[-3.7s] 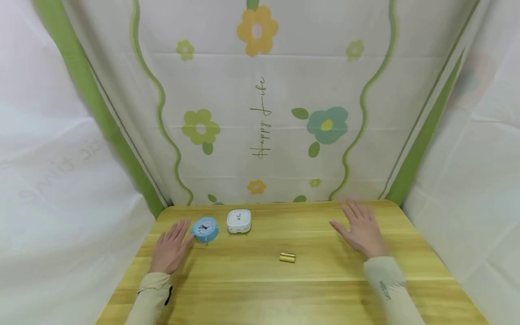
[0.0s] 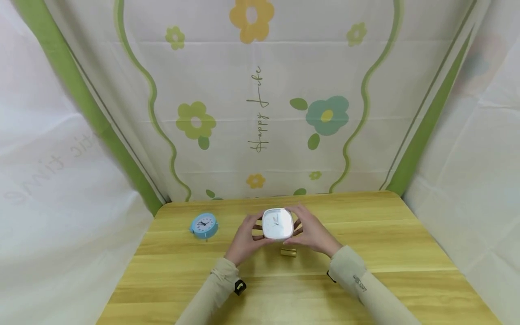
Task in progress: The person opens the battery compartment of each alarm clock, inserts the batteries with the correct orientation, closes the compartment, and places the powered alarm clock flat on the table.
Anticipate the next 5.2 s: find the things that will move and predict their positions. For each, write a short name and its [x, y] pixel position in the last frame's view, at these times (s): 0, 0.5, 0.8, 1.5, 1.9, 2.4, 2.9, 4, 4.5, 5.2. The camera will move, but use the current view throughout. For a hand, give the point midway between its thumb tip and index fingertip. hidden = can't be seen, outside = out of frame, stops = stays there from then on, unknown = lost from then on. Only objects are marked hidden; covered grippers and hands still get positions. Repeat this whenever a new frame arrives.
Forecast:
white square alarm clock: [277, 224] [284, 233] [284, 233] [286, 235] stops
left hand: [271, 228] [278, 238] [278, 239] [281, 238] [283, 238] [280, 240] stops
right hand: [284, 227] [291, 238] [291, 239] [291, 239] [289, 241] [289, 241] [287, 243] [286, 244] [287, 240] [288, 239]

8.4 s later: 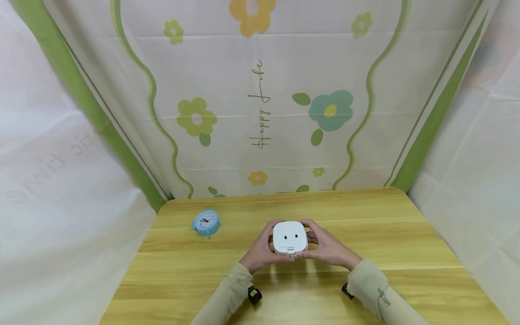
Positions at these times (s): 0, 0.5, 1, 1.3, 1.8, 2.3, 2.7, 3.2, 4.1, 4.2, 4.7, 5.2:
white battery cover: [291, 247] [289, 245] [284, 246] [285, 247] [286, 248] [286, 248] [285, 247] [285, 244] [283, 241] [283, 241] [284, 241] [288, 234]
right hand: [296, 240] [290, 242] [288, 250] [288, 251] [290, 252] [293, 251] [292, 250] [294, 248] [290, 250] [290, 250] [290, 246] [295, 240]

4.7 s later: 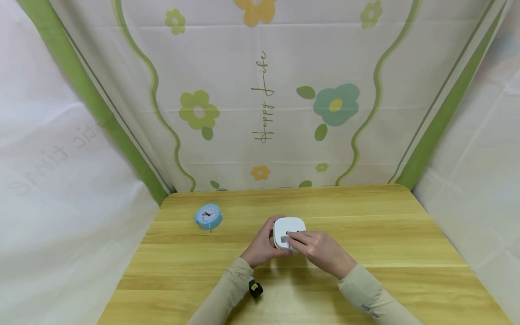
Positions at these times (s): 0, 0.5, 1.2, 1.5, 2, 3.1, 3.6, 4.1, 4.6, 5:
white square alarm clock: [288, 230] [287, 233] [289, 233] [291, 234] [291, 236] [297, 237] [295, 237] stops
white battery cover: [285, 237] [290, 231] [297, 223] [302, 220] [308, 219] [327, 228] [329, 234] stops
right hand: [291, 243] [297, 237] [301, 232] [305, 227] [311, 225] [329, 230] [329, 235] stops

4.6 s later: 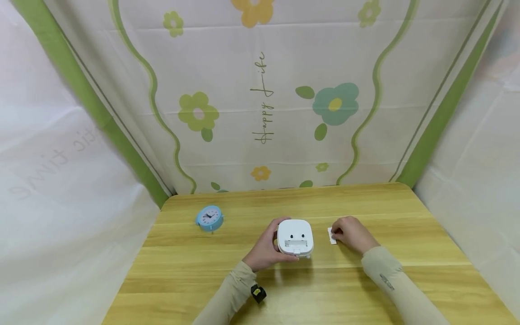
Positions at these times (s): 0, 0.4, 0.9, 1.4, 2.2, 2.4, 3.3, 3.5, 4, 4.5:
white square alarm clock: [295, 237] [295, 236] [290, 234] [274, 231] [261, 227] [262, 227] [264, 228] [266, 229] [274, 228] [282, 229]
gold battery: hidden hidden hidden [296, 247] [292, 250] [292, 251] [297, 238] [302, 234] [313, 221] [316, 215]
left hand: [296, 241] [295, 240] [290, 238] [273, 235] [261, 231] [262, 231] [263, 231] [264, 232] [273, 232] [282, 232]
right hand: [333, 237] [333, 237] [315, 229] [300, 240] [293, 253] [292, 254] [297, 243] [300, 239] [309, 228] [313, 221]

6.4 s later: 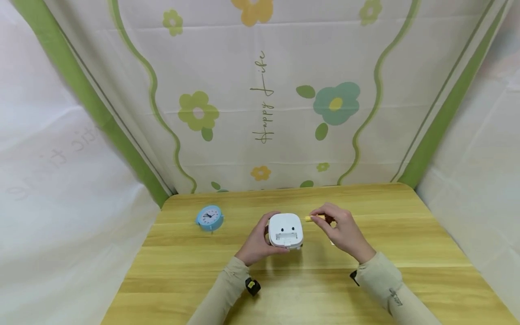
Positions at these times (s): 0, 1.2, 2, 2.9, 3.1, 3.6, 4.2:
gold battery: [314, 218] [323, 214] [316, 212] [297, 237] [296, 237] [293, 239] [293, 241]
right hand: [313, 220] [316, 219] [317, 214] [300, 241] [301, 242] [301, 243] [300, 229]

